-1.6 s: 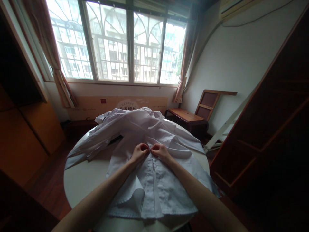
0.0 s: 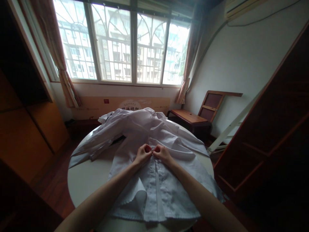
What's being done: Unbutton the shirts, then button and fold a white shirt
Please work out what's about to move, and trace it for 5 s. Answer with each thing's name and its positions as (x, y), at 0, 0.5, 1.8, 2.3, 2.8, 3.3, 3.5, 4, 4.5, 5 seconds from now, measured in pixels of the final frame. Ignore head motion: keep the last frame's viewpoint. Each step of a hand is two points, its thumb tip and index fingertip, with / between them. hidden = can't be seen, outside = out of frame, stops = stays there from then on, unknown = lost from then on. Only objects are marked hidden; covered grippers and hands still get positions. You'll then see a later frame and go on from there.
left hand: (153, 152)/(151, 151) (152, 151)/(150, 150) (152, 151)/(152, 153) (152, 151)/(151, 153) (151, 152)/(151, 154) (150, 152)/(151, 153) (151, 152)/(152, 153) (149, 150)/(151, 150) (151, 164)/(150, 160) (152, 167)/(152, 167)
right hand: (153, 152)/(154, 152) (153, 151)/(154, 152) (153, 150)/(154, 152) (154, 151)/(154, 152) (154, 151)/(155, 152) (154, 152)/(154, 152) (153, 152)/(155, 152) (155, 164)/(157, 162) (160, 164)/(163, 163) (156, 155)/(161, 157)

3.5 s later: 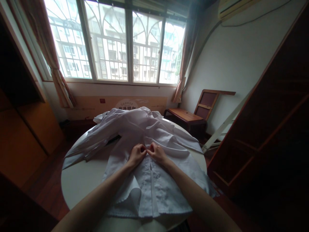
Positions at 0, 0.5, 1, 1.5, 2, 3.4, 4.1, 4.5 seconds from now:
left hand: (145, 151)/(146, 151) (144, 149)/(146, 149) (145, 162)/(144, 158) (146, 165)/(146, 165) (147, 153)/(146, 154) (149, 156)/(147, 154) stops
right hand: (147, 151)/(150, 150) (150, 162)/(151, 160) (154, 162)/(157, 161) (149, 153)/(155, 154) (147, 156)/(149, 158) (150, 153)/(151, 157) (151, 156)/(151, 157) (150, 156)/(151, 158)

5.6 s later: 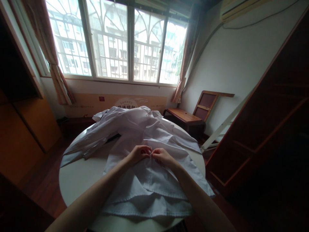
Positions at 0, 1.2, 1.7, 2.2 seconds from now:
left hand: (151, 157)/(152, 152) (149, 155)/(151, 157) (150, 154)/(151, 156) (149, 151)/(150, 154)

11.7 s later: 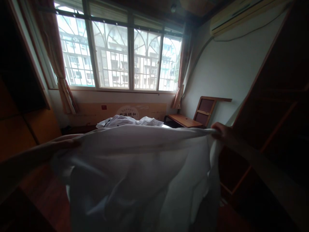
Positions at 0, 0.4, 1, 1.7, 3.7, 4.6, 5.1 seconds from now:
white long-sleeved button shirt: (145, 174) (144, 185) (144, 190) (144, 184) (139, 188) (139, 185) (138, 182)
left hand: (78, 139)/(87, 143) (82, 159)/(82, 162) (123, 153)/(119, 155) (118, 141)/(114, 144) (106, 146)/(107, 147) (123, 146)/(121, 145) (120, 149)/(121, 146)
right hand: (208, 132)/(210, 134) (199, 147)/(198, 149) (173, 156)/(173, 158) (186, 149)/(185, 151) (187, 143)/(186, 144) (152, 154)/(152, 156) (156, 142)/(156, 145)

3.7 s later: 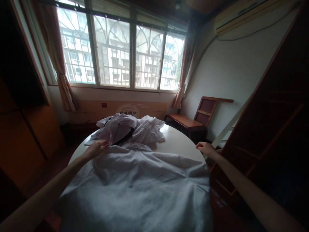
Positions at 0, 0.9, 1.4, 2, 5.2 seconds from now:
white long-sleeved button shirt: (142, 190) (143, 187) (142, 185) (145, 179) (146, 181)
left hand: (108, 146)/(108, 147) (126, 146)/(124, 145) (123, 150)/(124, 146) (117, 137)/(117, 137) unknown
right hand: (192, 145)/(191, 145) (157, 155)/(156, 157) (161, 143)/(160, 146) (173, 138)/(171, 139) (149, 146)/(152, 141)

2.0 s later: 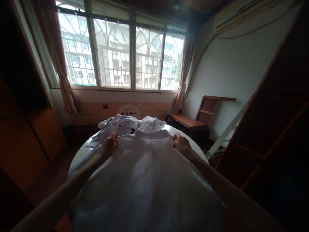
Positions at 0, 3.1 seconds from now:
right hand: (174, 139)/(173, 139) (150, 147)/(153, 141)

